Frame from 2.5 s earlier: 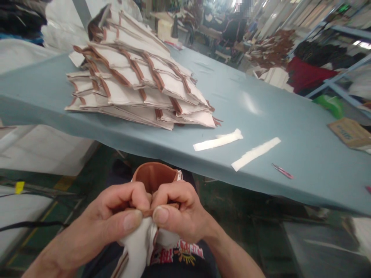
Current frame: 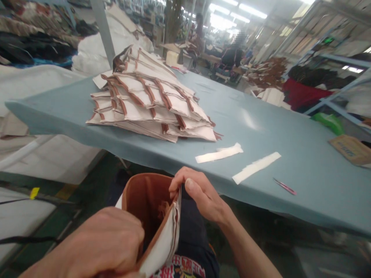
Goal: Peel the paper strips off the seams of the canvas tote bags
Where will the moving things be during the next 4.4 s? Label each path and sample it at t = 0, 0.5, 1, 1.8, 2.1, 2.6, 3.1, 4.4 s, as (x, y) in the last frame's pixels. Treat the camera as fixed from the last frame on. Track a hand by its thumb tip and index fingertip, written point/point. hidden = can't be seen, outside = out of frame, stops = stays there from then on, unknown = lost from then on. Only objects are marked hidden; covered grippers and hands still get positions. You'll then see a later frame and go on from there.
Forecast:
white canvas tote bag with brown lining: (155, 225) (150, 218) (157, 205) (159, 217) (162, 216) (165, 220) (160, 219) (157, 212)
right hand: (182, 180)/(169, 197) (182, 188)/(173, 198) (162, 194)/(168, 200) (153, 197)/(162, 198) (155, 201)/(165, 198) (151, 216)/(170, 205) (154, 208)/(166, 204) (160, 198)/(159, 201)

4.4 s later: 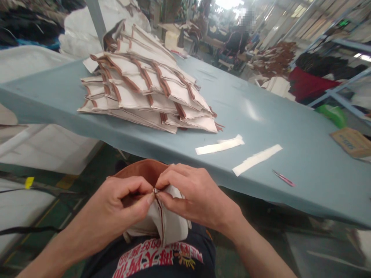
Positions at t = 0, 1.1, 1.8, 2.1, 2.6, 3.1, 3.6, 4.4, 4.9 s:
white canvas tote bag with brown lining: (155, 205) (156, 205) (156, 204) (157, 200) (155, 206) (155, 206) (152, 206) (149, 203) (149, 202)
left hand: (151, 194)/(149, 212) (154, 198)/(147, 213) (147, 198)/(142, 213) (147, 199)/(143, 213) (147, 203)/(139, 216) (146, 200)/(146, 215) (152, 213)/(137, 225) (148, 218)/(151, 237) (149, 222)/(146, 245)
right hand: (158, 191)/(157, 194) (164, 196)/(160, 199) (162, 195)/(158, 197) (162, 196)/(160, 200) (156, 203)/(155, 208) (159, 198)/(159, 204) (162, 209)/(164, 212) (161, 220)/(158, 226) (156, 224)/(164, 233)

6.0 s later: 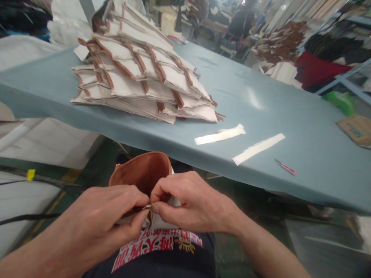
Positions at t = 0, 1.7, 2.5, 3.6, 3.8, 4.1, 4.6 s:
left hand: (138, 200)/(145, 215) (142, 193)/(151, 206) unknown
right hand: (154, 206)/(156, 211) (162, 198)/(163, 203) (152, 197)/(158, 207) (153, 208)/(159, 209) (154, 202)/(161, 209) (155, 197)/(162, 204) (163, 199)/(166, 200)

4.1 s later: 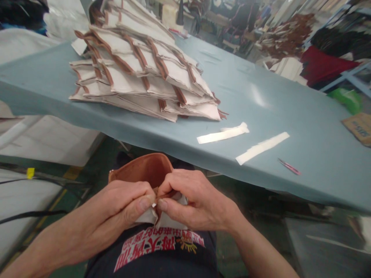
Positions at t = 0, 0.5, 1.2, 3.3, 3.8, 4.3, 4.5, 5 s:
white canvas tote bag with brown lining: (150, 193) (154, 192) (155, 188) hidden (188, 173) (176, 177) (173, 179) (144, 188)
pink thread snips: (290, 167) (290, 167) (290, 167) (290, 167) (286, 163) (306, 169) (229, 185) (168, 190)
left hand: (149, 197)/(138, 224) (159, 196)/(135, 215) (152, 173)/(140, 190) unknown
right hand: (158, 200)/(165, 208) (166, 203)/(170, 204) (156, 166)/(154, 170) (230, 162)/(227, 166) (287, 162)/(283, 163) (294, 167)/(288, 178) (227, 183)/(225, 191) (164, 189)/(164, 200)

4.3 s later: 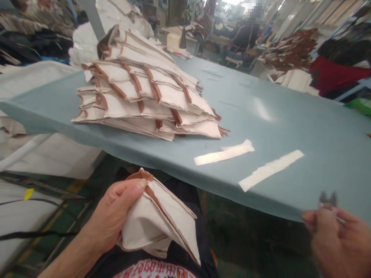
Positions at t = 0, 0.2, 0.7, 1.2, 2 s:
white canvas tote bag with brown lining: (158, 219) (154, 222) (118, 235) (110, 237) (122, 231)
pink thread snips: (329, 207) (227, 226) (150, 232) (139, 232) (138, 231)
left hand: (151, 182)/(152, 202) (151, 190)/(144, 216) (122, 204)/(111, 232) (106, 205)/(107, 229) (124, 210)/(118, 236)
right hand: (312, 202)/(306, 215) (222, 227)/(221, 235) (142, 235)/(141, 251) (130, 235)/(128, 249) (127, 235)/(128, 243)

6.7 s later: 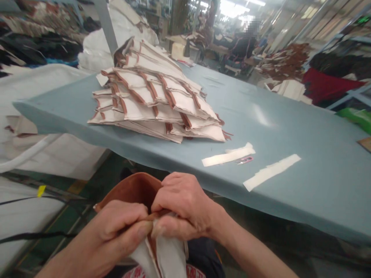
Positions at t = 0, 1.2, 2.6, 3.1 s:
white canvas tote bag with brown lining: (152, 228) (142, 236) (151, 226) (169, 234)
right hand: (141, 225)/(154, 218) (144, 217)/(154, 217) (181, 201)/(187, 212) (170, 205)/(181, 209)

